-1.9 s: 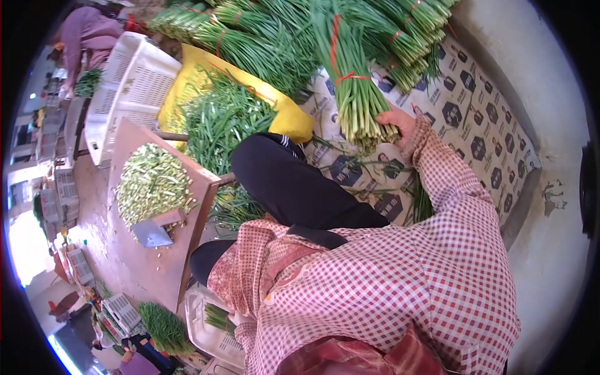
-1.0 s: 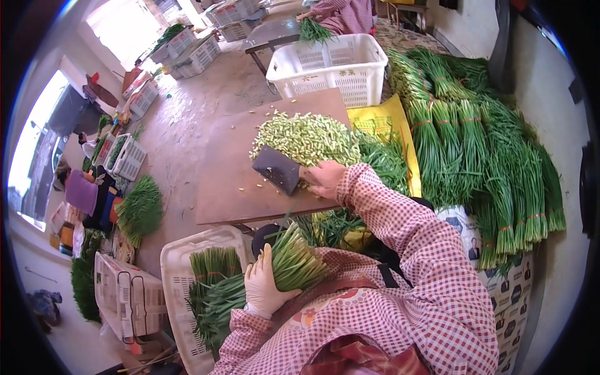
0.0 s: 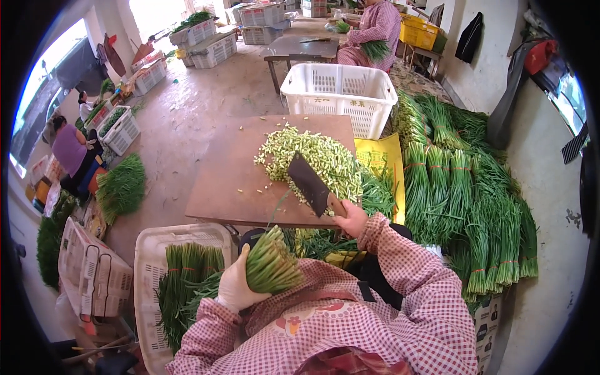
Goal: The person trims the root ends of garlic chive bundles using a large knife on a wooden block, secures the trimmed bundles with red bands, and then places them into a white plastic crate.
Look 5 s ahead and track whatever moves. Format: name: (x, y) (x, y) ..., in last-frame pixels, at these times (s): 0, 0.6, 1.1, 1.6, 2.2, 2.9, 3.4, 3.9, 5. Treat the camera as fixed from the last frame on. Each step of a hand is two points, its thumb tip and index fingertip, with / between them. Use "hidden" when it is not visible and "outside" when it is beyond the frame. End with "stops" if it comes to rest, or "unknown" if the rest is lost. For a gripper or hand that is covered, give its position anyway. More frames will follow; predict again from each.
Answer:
garlic chive bundle with red band: (246, 279) (238, 221) (246, 208) (245, 212) (236, 222) (239, 223) (239, 219) stops
cleaver with wooden handle: (313, 187) (305, 207) (317, 177) (314, 160) (307, 157) stops
single chive leaf: hidden hidden hidden hidden hidden (273, 186) (314, 165) (383, 263) (312, 259)
left hand: (270, 293)/(244, 244) (251, 235)/(235, 188) (260, 229)/(246, 178) (271, 228)/(255, 184) (280, 230)/(260, 186) (282, 229)/(261, 184) (279, 228)/(256, 181) (271, 224)/(254, 180) (277, 228)/(258, 182)
right hand: (332, 218)/(337, 211) (325, 237)/(323, 225) (326, 222)/(331, 207) (326, 191)/(326, 179) (313, 177)/(312, 180) (277, 184)/(277, 183) (362, 146)/(360, 145) (392, 234)/(382, 224) (281, 203)/(287, 200)

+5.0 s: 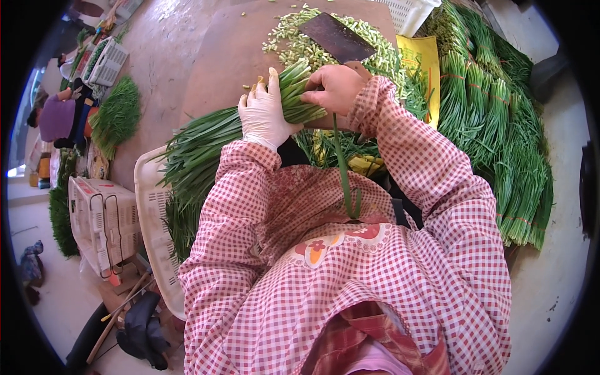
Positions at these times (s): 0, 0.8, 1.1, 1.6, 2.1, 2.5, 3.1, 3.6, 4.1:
garlic chive bundle with red band: (246, 117) (243, 121) (243, 117) (259, 109) (249, 112) (257, 101) (250, 130) (249, 131) (256, 125)
cleaver with wooden handle: (341, 45) (341, 45) (341, 45) (341, 45) (341, 45) (347, 45) (387, 67) (334, 112) (389, 88)
single chive leaf: (343, 169) (352, 170) (380, 151) hidden hidden hidden hidden hidden hidden
left hand: (298, 126)/(272, 71) (296, 125)/(271, 67) (295, 122)/(274, 64) (287, 109)/(275, 65) (292, 123)/(267, 60) (281, 120)/(271, 57) (268, 121)/(272, 73) (267, 123)/(275, 80) (285, 118)/(270, 63)
right hand: (304, 96)/(311, 92) (302, 93)/(305, 93) (333, 81)/(340, 77) (489, 147)/(489, 150) (372, 124)/(372, 121) (369, 88)/(366, 68) (370, 128)/(377, 113) (354, 183)/(349, 164) (384, 136)/(392, 114)

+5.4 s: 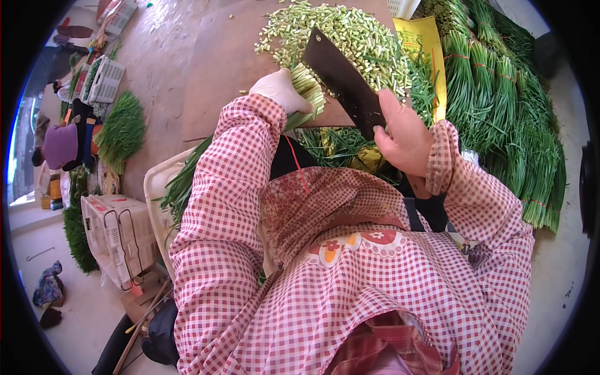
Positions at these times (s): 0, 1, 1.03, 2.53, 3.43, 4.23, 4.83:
garlic chive bundle with red band: (277, 112) (291, 111) (291, 111) (262, 125) (303, 222) (288, 214) (292, 215)
cleaver with wooden handle: (349, 86) (329, 77) (328, 75) (312, 56) (307, 69) stops
left hand: (308, 110)/(284, 81) (316, 110)/(296, 83) (315, 109)/(295, 82) (273, 145)/(253, 96) (311, 238)/(316, 199) (281, 222)/(293, 197) (287, 221)/(300, 192)
right hand: (380, 126)/(378, 107) (360, 103)/(355, 86) (356, 102)/(351, 87) (332, 74)/(340, 55) (358, 159)/(355, 148) (345, 192)/(344, 172) (346, 201)/(349, 179)

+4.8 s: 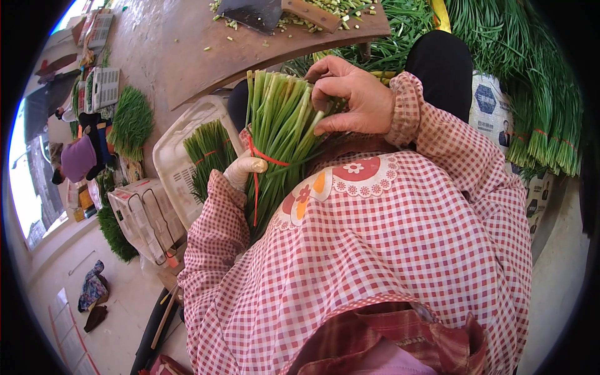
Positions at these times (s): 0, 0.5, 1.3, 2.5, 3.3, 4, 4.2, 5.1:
garlic chive bundle with red band: (275, 157) (271, 161) (274, 162) (262, 165) (251, 157) (255, 151) (260, 149) (277, 149)
single chive leaf: hidden hidden (318, 156) (318, 156) (312, 82) hidden hidden hidden
left hand: (264, 165)/(286, 133) (263, 171)/(287, 131) (258, 170)/(283, 144) (249, 170)/(273, 146) (238, 164)/(258, 149) (249, 158)/(255, 139) (257, 156)/(261, 136) (273, 153)/(275, 132)
right hand: (322, 132)/(320, 107) (321, 148)/(320, 129) (312, 115)/(312, 108) (283, 74)/(283, 71) (370, 10)/(365, 12) (327, 79)/(333, 78) (349, 65)/(351, 40) (315, 47)/(321, 40)

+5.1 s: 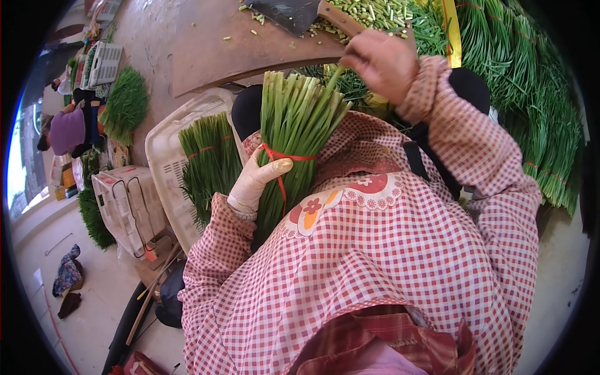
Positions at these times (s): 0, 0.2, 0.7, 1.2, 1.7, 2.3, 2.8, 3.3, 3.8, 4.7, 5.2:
garlic chive bundle with red band: (289, 156) (290, 158) (301, 157) (303, 162) (299, 167) (299, 182) (309, 175) (315, 171) (307, 171) (305, 173) (298, 174)
single chive leaf: (332, 82) (383, 38) (442, 100) hidden hidden hidden hidden hidden hidden hidden hidden
left hand: (286, 160)/(287, 138) (291, 162)/(291, 139) (307, 172)/(294, 140) (311, 178)/(296, 150) (306, 185)/(289, 151) (289, 208)/(269, 124) (309, 184)/(313, 150) (319, 181)/(317, 149) (304, 186)/(306, 155) (306, 184)/(302, 157) (298, 184)/(298, 157)
right hand: (348, 59)/(355, 54) (452, 12)/(453, 11) (293, 87)/(302, 65) (312, 56)/(317, 66) (349, 70)/(346, 76) (311, 76)/(286, 93) (325, 114)/(318, 89) (341, 96)/(331, 74) (342, 106)/(332, 82) (324, 109)/(305, 97) (316, 125)/(321, 98)

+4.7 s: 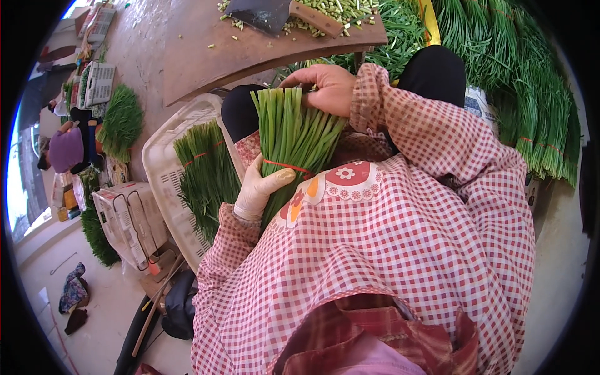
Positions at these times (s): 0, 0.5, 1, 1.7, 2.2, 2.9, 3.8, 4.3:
garlic chive bundle with red band: (289, 164) (283, 166) (287, 167) (276, 170) (273, 166) (274, 163) (255, 181) (277, 177)
left hand: (290, 173)/(286, 151) (283, 175)/(283, 151) (285, 176)/(283, 151) (268, 174)/(274, 153) (267, 166)/(275, 152) (265, 164)/(275, 155) (241, 183)/(249, 165) (292, 193)/(260, 155)
right hand: (301, 100)/(283, 92) (293, 115)/(297, 91) (308, 120)/(301, 100) (311, 71)/(311, 74) (309, 138)/(297, 127) (332, 80)/(325, 73) (359, 62)/(353, 43) (278, 99)/(276, 93)

